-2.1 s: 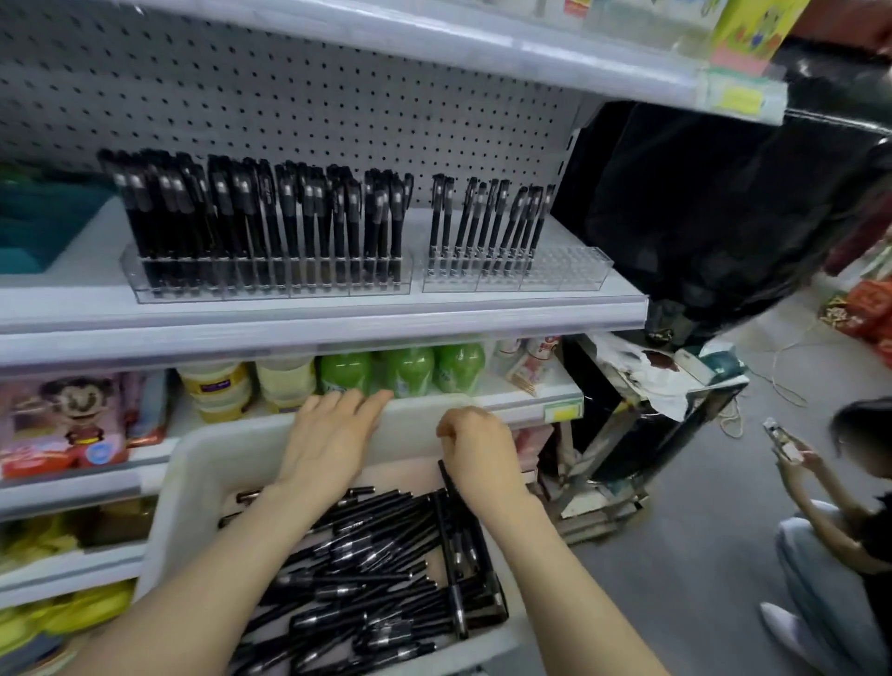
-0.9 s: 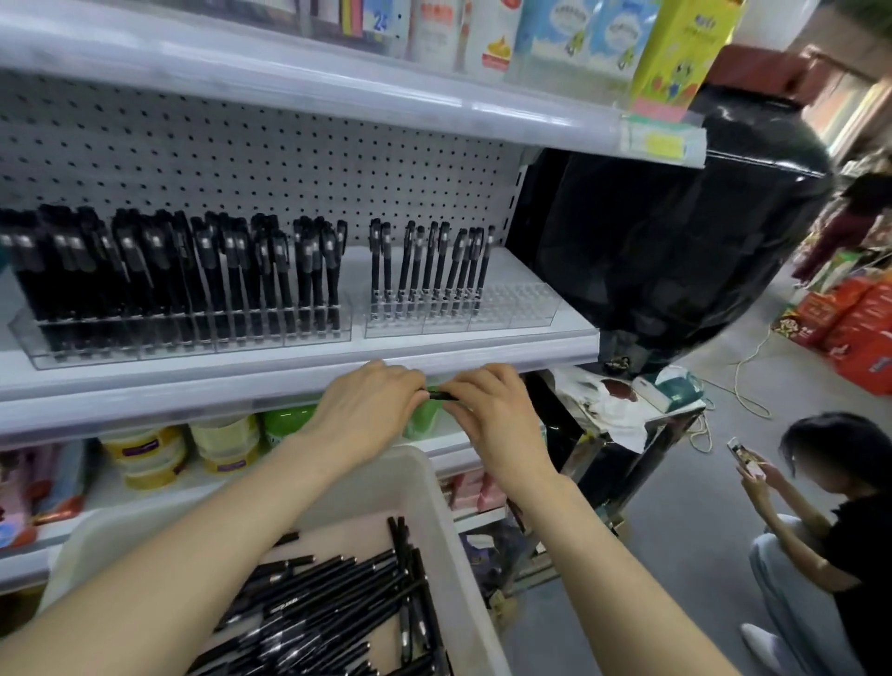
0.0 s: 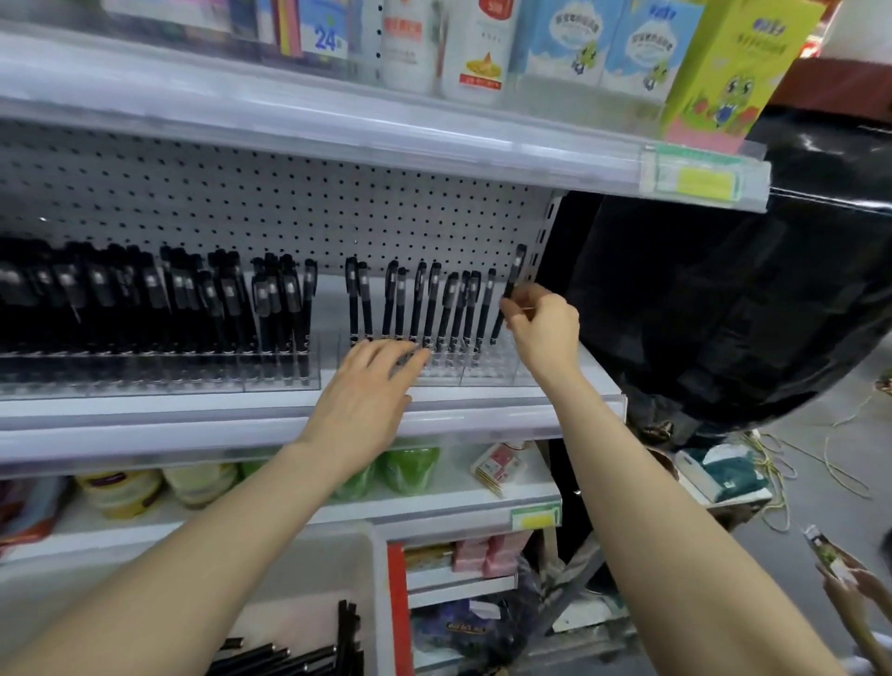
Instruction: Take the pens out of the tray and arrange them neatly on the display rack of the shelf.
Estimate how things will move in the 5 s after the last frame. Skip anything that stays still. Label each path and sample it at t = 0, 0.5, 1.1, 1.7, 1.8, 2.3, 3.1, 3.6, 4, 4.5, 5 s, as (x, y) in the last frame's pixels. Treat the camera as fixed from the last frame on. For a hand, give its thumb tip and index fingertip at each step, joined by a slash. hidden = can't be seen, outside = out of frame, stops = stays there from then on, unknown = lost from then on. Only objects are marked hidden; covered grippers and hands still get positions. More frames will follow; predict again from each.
black gel pen: (509, 293) (499, 311) stops
black gel pen: hidden hidden hidden hidden hidden (314, 526) (532, 319) (515, 307) stops
left hand: (403, 400)/(418, 348) (402, 398)/(423, 343) (245, 529)/(257, 495) (227, 577)/(245, 523) (228, 574)/(246, 522) (280, 564)/(285, 555) (395, 387)/(409, 344) (396, 394)/(416, 347) (399, 396)/(419, 345) (265, 508)/(279, 480) (210, 581)/(229, 525)
right hand: (505, 299)/(507, 301) (497, 324)/(498, 328) (389, 439)/(385, 421) (336, 650)/(326, 623) (335, 649)/(325, 616) (323, 518)/(327, 489) (531, 327)/(532, 315) (511, 320)/(514, 321) (515, 323)/(516, 323) (437, 406)/(432, 381) (254, 631)/(253, 618)

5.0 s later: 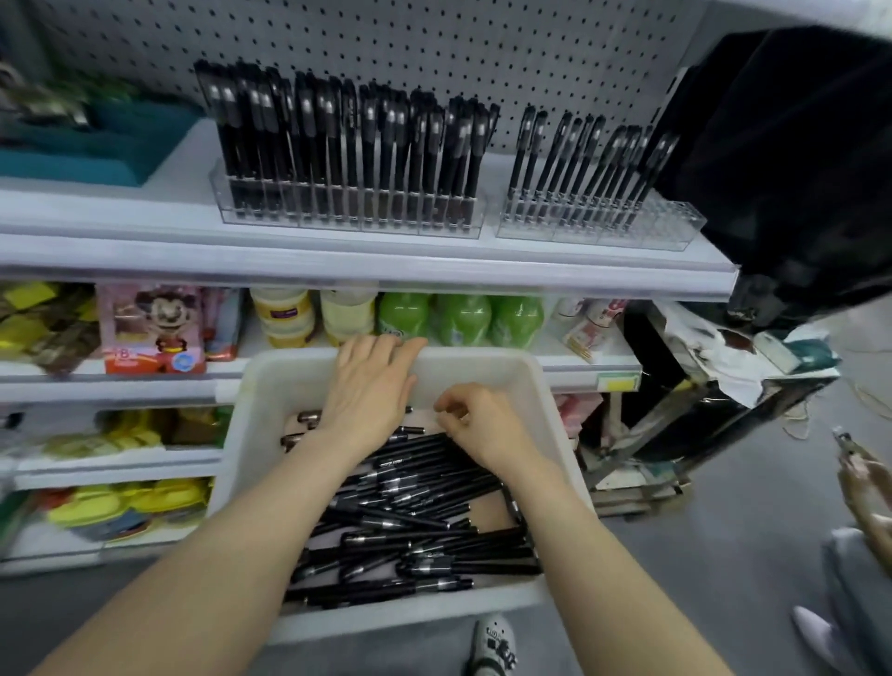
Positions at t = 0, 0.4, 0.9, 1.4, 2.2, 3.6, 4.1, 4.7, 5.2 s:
black gel pen: hidden (411, 443) (484, 346) (606, 243) (665, 173) stops
black gel pen: hidden hidden hidden hidden hidden hidden (425, 422) (462, 399) (637, 255)
left hand: (409, 377)/(417, 339) (408, 374)/(418, 338) (451, 350)/(443, 350) (571, 252)/(574, 204) (568, 251)/(576, 204) (386, 383)/(399, 341) (393, 363)/(402, 336) (431, 351)/(437, 346) (556, 268)/(565, 231)
right hand: (443, 415)/(437, 409) (425, 452)/(428, 445) (499, 343)/(490, 342) (613, 270)/(607, 257) (656, 189)/(655, 196) (434, 446)/(437, 442) (437, 430)/(436, 425) (438, 376)/(438, 377) (644, 236)/(637, 246)

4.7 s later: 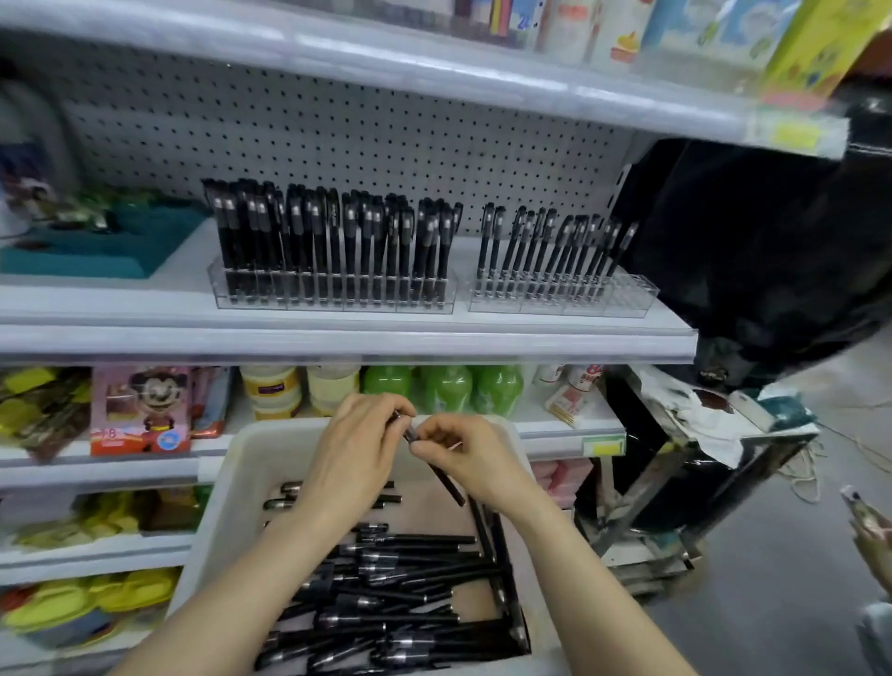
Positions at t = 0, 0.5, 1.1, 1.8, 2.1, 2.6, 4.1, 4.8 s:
black gel pen: (435, 467) (594, 324) (638, 243) (626, 258) stops
black gel pen: hidden hidden hidden hidden hidden hidden (472, 400) (689, 240)
left hand: (404, 420)/(410, 415) (521, 338)/(527, 305) (561, 316)/(569, 278) (529, 332)/(533, 295) (426, 397)/(428, 375) (370, 442)/(380, 409) (471, 391)/(473, 344) (560, 307)/(569, 266)
right hand: (412, 444)/(412, 446) (597, 307)/(593, 316) (639, 235)/(637, 235) (644, 276)/(635, 263) (537, 348)/(524, 329) (425, 517)/(421, 519) (470, 414)/(471, 405) (691, 238)/(684, 247)

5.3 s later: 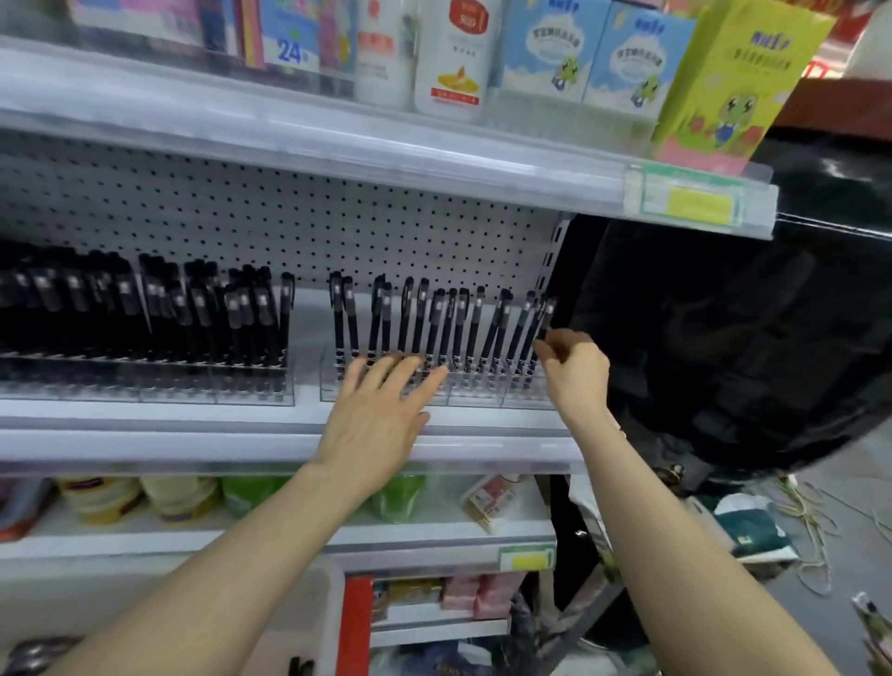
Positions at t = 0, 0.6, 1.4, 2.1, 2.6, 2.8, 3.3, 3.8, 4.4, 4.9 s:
black gel pen: hidden hidden outside (173, 641) (262, 569) (353, 481) (590, 320) (551, 339) (545, 345) (545, 345)
left hand: (429, 408)/(442, 356) (394, 440)/(402, 382) (105, 635)/(135, 572) (130, 652)/(158, 612) (239, 583)/(242, 551) (307, 486)/(311, 424) (407, 409)/(409, 362) (410, 407)/(409, 363) (361, 456)/(370, 401) (128, 604)/(149, 554)
right hand: (541, 342)/(546, 340) (512, 378)/(522, 353) outside (247, 619)/(243, 613) (268, 570)/(270, 555) (363, 493)/(364, 484) (596, 315)/(596, 315) (553, 341)/(555, 340) (511, 401)/(528, 366) (240, 586)/(245, 555)

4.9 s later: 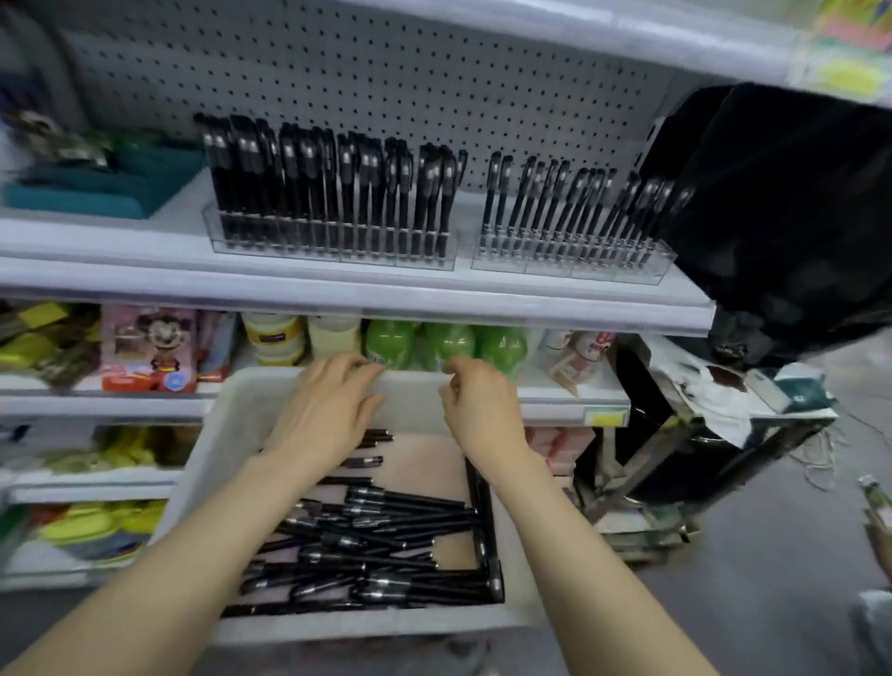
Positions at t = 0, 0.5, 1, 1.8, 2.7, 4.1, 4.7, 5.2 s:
black gel pen: hidden hidden (433, 480) (471, 327) (515, 171) (494, 199) stops
black gel pen: hidden hidden hidden (429, 476) (429, 476) (427, 490) (426, 387) (537, 241)
left hand: (372, 394)/(375, 366) (364, 408)/(372, 365) (363, 404)/(374, 364) (412, 354)/(418, 338) (453, 294)/(477, 255) (370, 408)/(376, 364) (398, 401)/(400, 385) (477, 282)/(482, 247)
right hand: (452, 384)/(446, 368) (447, 464)/(443, 441) (430, 476)/(429, 460) (474, 312)/(476, 318) (516, 155)/(517, 165) (422, 492)/(427, 486) (439, 395)/(443, 391) (544, 239)/(539, 242)

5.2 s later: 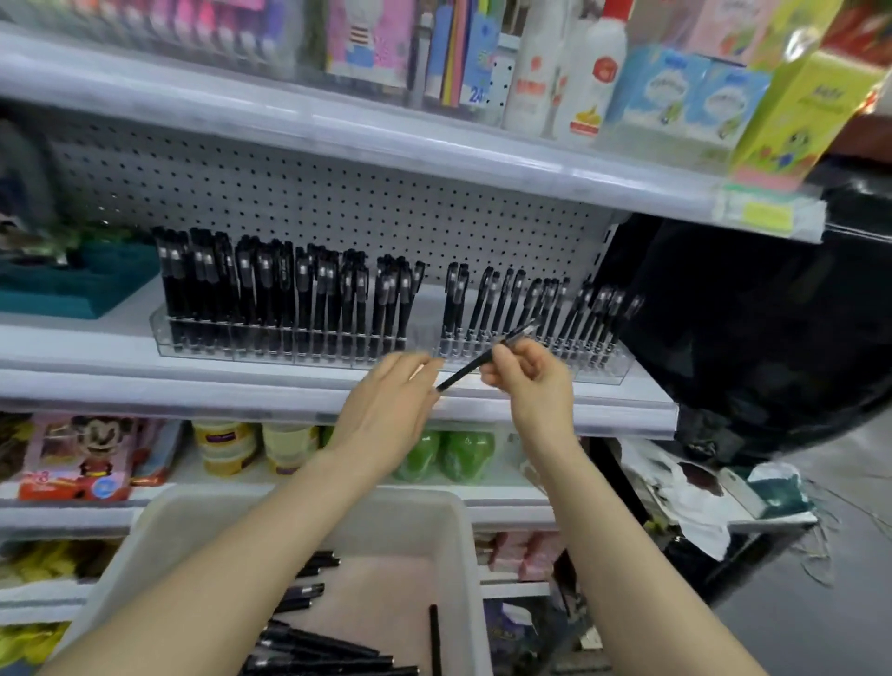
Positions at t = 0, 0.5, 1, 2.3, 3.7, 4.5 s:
black gel pen: (486, 357) (482, 295) (475, 307) hidden hidden hidden
bunch of black gel pens: hidden hidden hidden (285, 575) outside outside
left hand: (430, 393)/(436, 356) (409, 394)/(433, 347) (416, 379)/(439, 335) (288, 498)/(307, 474) (218, 495)/(244, 467) (216, 498)/(243, 468)
right hand: (496, 351)/(492, 354) (484, 287)/(482, 287) (469, 307)/(468, 316) (309, 585)/(304, 551) outside outside

